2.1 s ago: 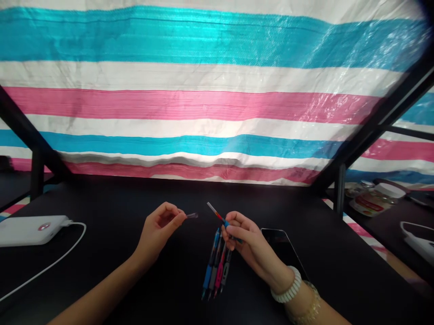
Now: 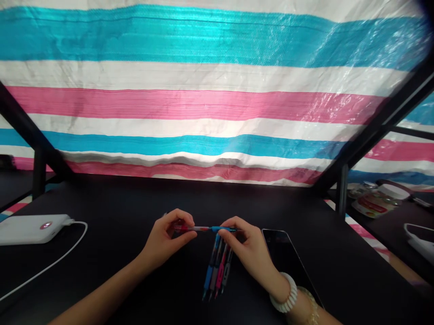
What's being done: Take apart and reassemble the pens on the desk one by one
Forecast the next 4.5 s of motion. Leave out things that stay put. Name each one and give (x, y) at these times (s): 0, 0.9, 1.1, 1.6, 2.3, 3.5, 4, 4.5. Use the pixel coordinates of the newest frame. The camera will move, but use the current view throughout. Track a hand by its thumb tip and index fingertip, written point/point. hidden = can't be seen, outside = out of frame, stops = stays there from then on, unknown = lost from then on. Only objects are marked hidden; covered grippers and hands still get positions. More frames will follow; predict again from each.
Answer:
pen with red top and light blue grip: (205, 229) (202, 227) (202, 228) (200, 227) (202, 235) (197, 235) stops
left hand: (195, 233)/(191, 228) (193, 228)/(189, 224) (194, 229)/(189, 225) (191, 226)/(187, 223) (187, 235)/(209, 231) (196, 238)/(203, 227) (198, 236)/(203, 226) (189, 234)/(209, 223)
right hand: (219, 228)/(220, 232) (226, 223)/(228, 240) (225, 224)/(232, 245) (223, 228)/(229, 248) (221, 227)/(235, 264) (222, 236)/(219, 240) (216, 238)/(217, 239) (223, 237)/(219, 244)

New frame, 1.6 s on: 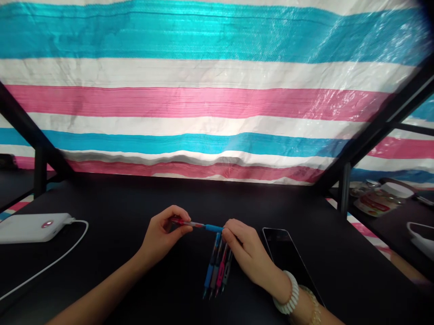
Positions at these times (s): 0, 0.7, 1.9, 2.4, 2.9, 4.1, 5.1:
left hand: (192, 225)/(187, 222) (187, 234)/(210, 230) (197, 237)/(204, 226) (199, 234)/(204, 225) (189, 233)/(209, 221) (195, 226)/(204, 231) (187, 225)/(201, 227)
right hand: (223, 226)/(230, 247) (221, 226)/(235, 263) (223, 235)/(219, 239) (217, 237)/(217, 238) (224, 235)/(220, 243) (226, 229)/(220, 226) (219, 233)/(230, 253)

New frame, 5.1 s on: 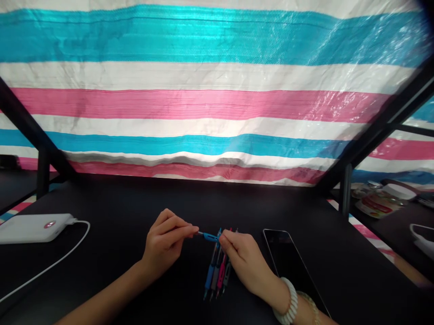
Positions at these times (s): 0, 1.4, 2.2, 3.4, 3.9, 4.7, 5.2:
pen with red top and light blue grip: (199, 233) (200, 231) (162, 234) (171, 231) (172, 230) (189, 222) (203, 227)
left hand: (188, 226)/(202, 228) (188, 223)/(187, 207) (175, 212)/(178, 206) (177, 205)/(173, 198) (175, 204)/(171, 198) (177, 204)/(169, 196) (191, 223)/(182, 218)
right hand: (220, 234)/(231, 254) (218, 231)/(218, 262) (221, 225)/(213, 246) (222, 224)/(216, 244) (223, 224)/(215, 243) (216, 235)/(213, 231) (224, 232)/(220, 239)

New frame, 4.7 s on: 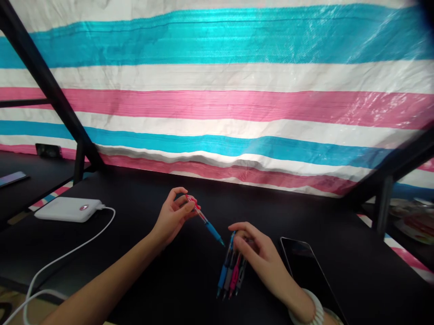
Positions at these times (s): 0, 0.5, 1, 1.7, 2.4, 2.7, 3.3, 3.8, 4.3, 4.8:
pen with red top and light blue grip: (205, 220) (219, 227) (189, 220) (179, 230) (185, 214) stops
blue pen: (225, 264) (225, 264) (225, 264) (225, 264) (225, 264) (222, 264) (221, 236) (248, 219) (238, 233) (234, 254)
black pen with gray grip: (231, 266) (231, 266) (231, 266) (231, 266) (231, 266) (231, 266) (231, 266) (231, 266) (222, 265) (218, 241)
left hand: (195, 201)/(187, 193) (208, 221)/(198, 216) (190, 196)/(186, 189) (187, 209)/(189, 205) (218, 257)/(228, 266) (220, 260)/(226, 267) (206, 232)/(224, 233) (190, 206)/(197, 204) (221, 260)/(224, 262) (204, 232)/(219, 236)
right hand: (232, 236)/(228, 232) (239, 235)/(234, 241) (228, 243)/(223, 243) (237, 230)/(229, 237) (247, 221)/(240, 229) (247, 221)/(240, 230) (229, 240)/(223, 242) (243, 223)/(244, 230) (243, 242)/(252, 253) (233, 242)/(239, 258)

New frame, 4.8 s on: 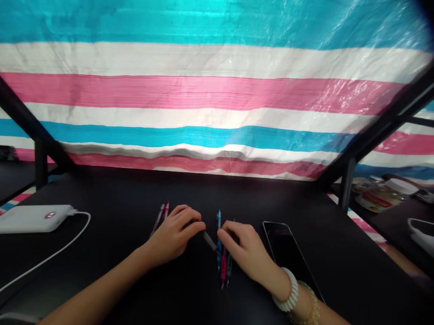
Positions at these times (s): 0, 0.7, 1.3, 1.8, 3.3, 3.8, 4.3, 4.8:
black pen with gray grip: (203, 233) (205, 231) (205, 225) (206, 226) (204, 224) stops
left hand: (189, 226)/(205, 228) (200, 230)/(202, 235) (199, 227)/(204, 222) (202, 229)/(205, 226) (196, 227)/(202, 223) (197, 227)/(203, 220) stops
right hand: (218, 232)/(225, 247) (223, 234)/(219, 240) (222, 216)/(224, 230) (225, 214)/(236, 235) (222, 218)/(226, 229) (225, 213)/(225, 224) (225, 212)/(225, 229) (222, 217)/(226, 228)

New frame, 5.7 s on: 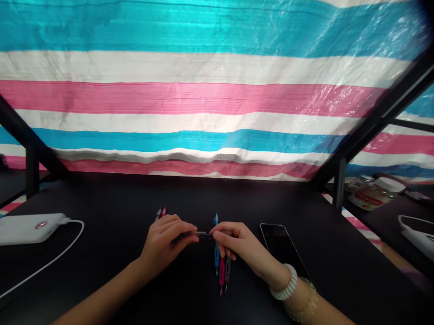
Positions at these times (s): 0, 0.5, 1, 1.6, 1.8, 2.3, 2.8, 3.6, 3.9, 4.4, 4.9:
black pen with gray grip: (204, 235) (204, 225) (216, 218) (216, 214) (213, 217) (206, 226) (204, 232) (202, 224) stops
left hand: (198, 235)/(196, 231) (190, 222)/(184, 216) (184, 213)/(170, 223) (190, 221)/(189, 218) (190, 222)/(189, 219) (193, 228)/(193, 223) (196, 233)/(197, 229) (193, 227)/(192, 224) stops
right hand: (212, 232)/(210, 239) (219, 228)/(213, 225) (228, 223)/(228, 219) (234, 213)/(233, 211) (234, 215)/(233, 213) (221, 227)/(227, 223) (214, 235)/(216, 233) (222, 222)/(222, 218) (221, 222)/(221, 229) (222, 223)/(220, 227) (221, 225)/(221, 223)

